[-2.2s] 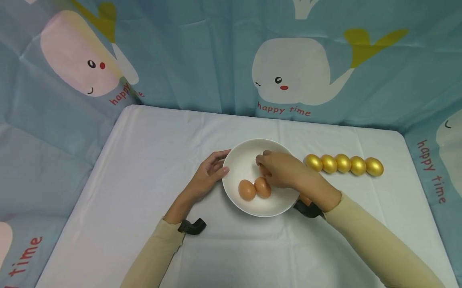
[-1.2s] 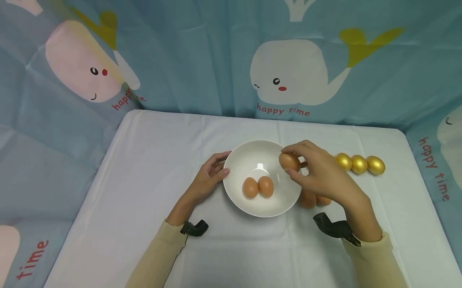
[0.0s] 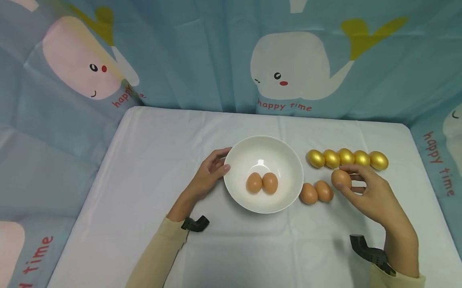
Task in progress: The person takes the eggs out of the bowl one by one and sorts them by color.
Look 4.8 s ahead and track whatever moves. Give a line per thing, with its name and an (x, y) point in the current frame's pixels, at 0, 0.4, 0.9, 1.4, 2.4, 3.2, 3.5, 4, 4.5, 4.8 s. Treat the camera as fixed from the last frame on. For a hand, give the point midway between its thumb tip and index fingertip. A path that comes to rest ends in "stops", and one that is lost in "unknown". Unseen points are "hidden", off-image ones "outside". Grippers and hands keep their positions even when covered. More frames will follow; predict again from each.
brown egg: (341, 179) (341, 185) stops
right hand: (335, 177) (336, 183) (334, 185) (333, 186) (345, 175) (316, 165) (305, 163) (295, 163) (272, 169) (265, 169)

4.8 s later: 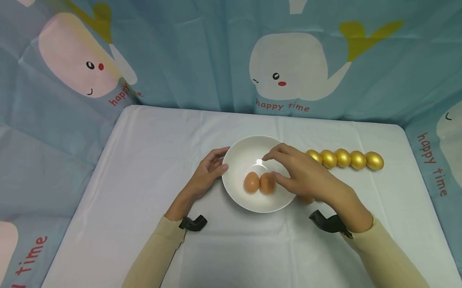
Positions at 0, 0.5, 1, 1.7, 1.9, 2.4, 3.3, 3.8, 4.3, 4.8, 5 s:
brown egg: (251, 182) (251, 182) (251, 182) (243, 178) (244, 177) (242, 175) (256, 161) (279, 161) (310, 161) (340, 174) (353, 177)
right hand: (264, 169) (249, 175) (248, 185) (238, 180) (241, 180) (238, 179) (250, 162) (273, 163) (306, 162) (339, 172) (350, 175)

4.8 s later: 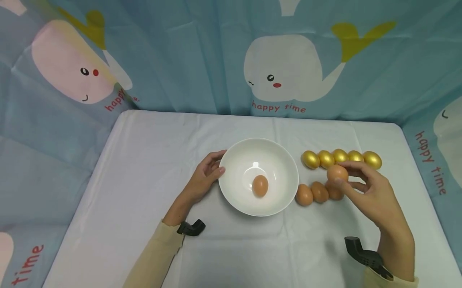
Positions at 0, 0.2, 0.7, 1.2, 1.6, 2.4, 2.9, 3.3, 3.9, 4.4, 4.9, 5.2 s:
brown egg: (337, 175) (350, 178) (351, 181) (353, 184) (351, 187) stops
right hand: (335, 173) (347, 176) (348, 177) (349, 179) (347, 182) (345, 184) (344, 183) (348, 182) (351, 177) (335, 171) (307, 166) (298, 163)

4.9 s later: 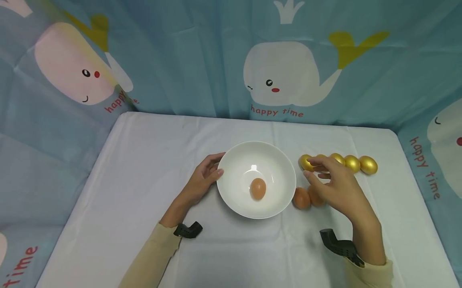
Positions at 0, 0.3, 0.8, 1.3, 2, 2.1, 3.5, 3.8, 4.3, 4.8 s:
brown egg: (258, 189) (258, 189) (258, 189) (258, 189) (258, 189) (258, 189) (256, 185) (257, 185) (261, 181) (282, 177)
right hand: (304, 168) (296, 165) (285, 165) (273, 168) (255, 192) (255, 194) (252, 189) (250, 188) (254, 186) (277, 181)

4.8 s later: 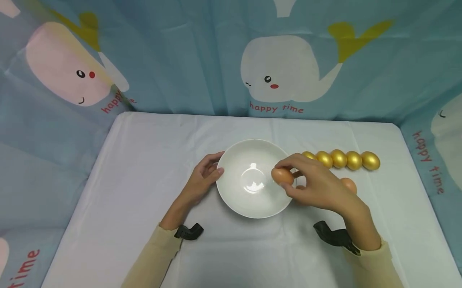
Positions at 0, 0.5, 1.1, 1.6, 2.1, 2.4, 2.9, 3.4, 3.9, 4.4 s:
brown egg: (282, 176) (316, 174) (349, 171) (363, 176) (365, 183) (367, 184) (366, 188) stops
right hand: (276, 181) (313, 177) (348, 170) (361, 172) (363, 179) (363, 181) (361, 184) stops

